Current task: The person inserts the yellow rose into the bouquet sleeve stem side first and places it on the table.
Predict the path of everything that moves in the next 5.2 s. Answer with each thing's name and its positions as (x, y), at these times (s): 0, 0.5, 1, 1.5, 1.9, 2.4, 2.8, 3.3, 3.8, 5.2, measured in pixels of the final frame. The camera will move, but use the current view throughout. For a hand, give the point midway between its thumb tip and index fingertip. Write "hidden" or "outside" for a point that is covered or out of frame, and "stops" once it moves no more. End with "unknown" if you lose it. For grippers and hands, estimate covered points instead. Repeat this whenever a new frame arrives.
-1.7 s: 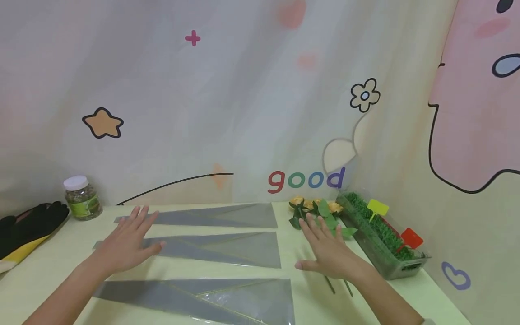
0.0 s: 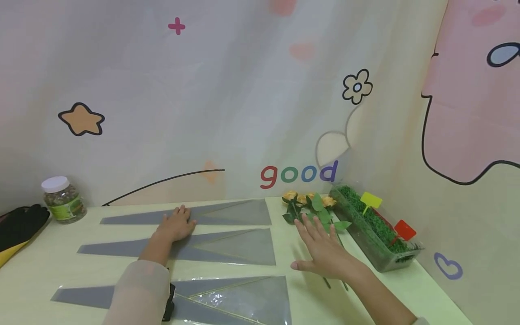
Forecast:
right hand: (294, 236) (296, 230) (299, 212) (290, 209) (266, 204) (261, 207) (261, 208) (263, 202) (264, 199) (263, 203)

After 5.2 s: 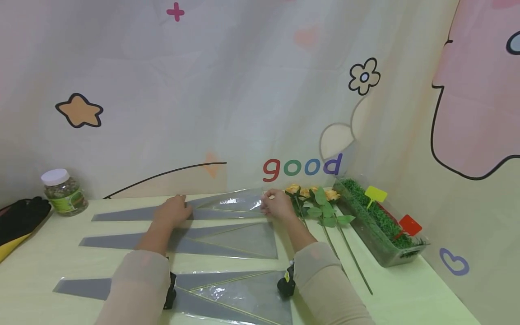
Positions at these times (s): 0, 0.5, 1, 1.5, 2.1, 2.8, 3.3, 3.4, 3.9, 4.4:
gray translucent bouquet sleeve: (202, 208) (193, 209) (196, 208) (197, 207) (196, 207) (193, 208) stops
left hand: (197, 198) (241, 193) (251, 198) (250, 196) (248, 195) (247, 194) (246, 193) (245, 192) stops
right hand: (265, 197) (266, 198) (265, 198) (265, 197) (263, 196) (284, 189) (304, 207) (306, 211) (306, 217) (303, 217)

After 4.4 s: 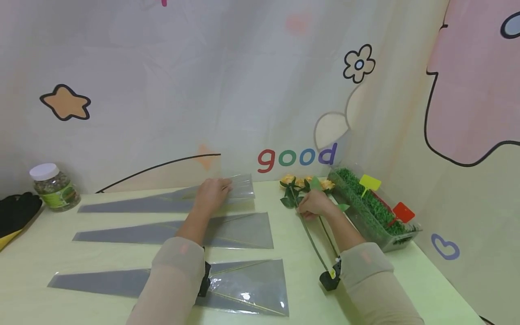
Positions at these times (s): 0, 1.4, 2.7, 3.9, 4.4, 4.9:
yellow rose with stem: (292, 194) (294, 178) (309, 163) (304, 163) (293, 166) (283, 166)
right hand: (298, 208) (294, 189) (302, 167) (295, 165) (285, 168) (276, 169)

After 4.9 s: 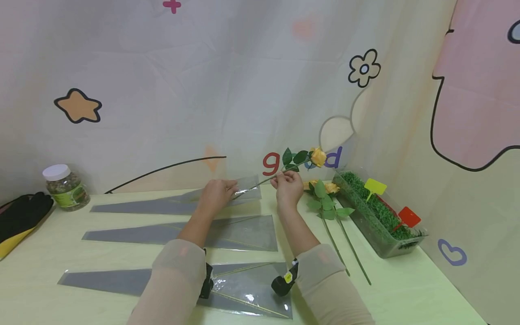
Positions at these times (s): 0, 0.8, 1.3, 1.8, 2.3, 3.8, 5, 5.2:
yellow rose with stem: (288, 169) (280, 170) (280, 171) (271, 172) (269, 173) (251, 177) stops
right hand: (281, 172) (280, 169) (285, 169) (277, 170) (277, 171) (265, 176) (270, 175) (272, 174)

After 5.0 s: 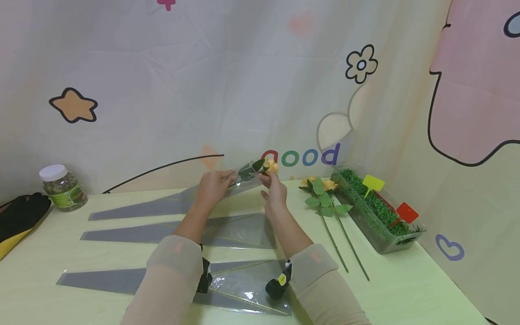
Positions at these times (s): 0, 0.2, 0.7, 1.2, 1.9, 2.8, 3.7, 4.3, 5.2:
yellow rose with stem: (246, 174) (246, 174) (249, 174) (245, 175) (241, 174) (238, 172) (241, 173) (238, 177) (236, 181)
right hand: (268, 173) (270, 172) (279, 169) (277, 169) (270, 170) (265, 171) (262, 170) (258, 173) (264, 168)

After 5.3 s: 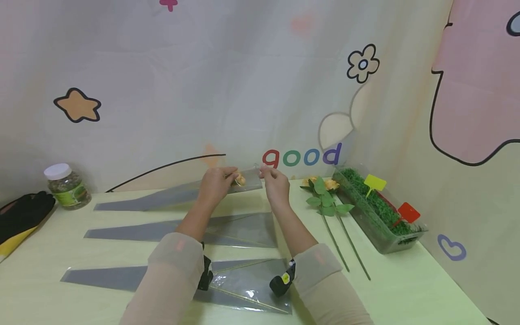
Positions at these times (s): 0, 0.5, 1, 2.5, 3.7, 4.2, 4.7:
yellow rose with stem: (237, 181) (233, 183) (217, 187) stops
gray translucent bouquet sleeve: (172, 228) (172, 228) (172, 228) (172, 228) (172, 228) (172, 228) (199, 229)
left hand: (242, 172) (237, 174) (207, 182) (193, 195) unknown
right hand: (263, 169) (254, 177) (258, 175) (269, 182) (273, 218) stops

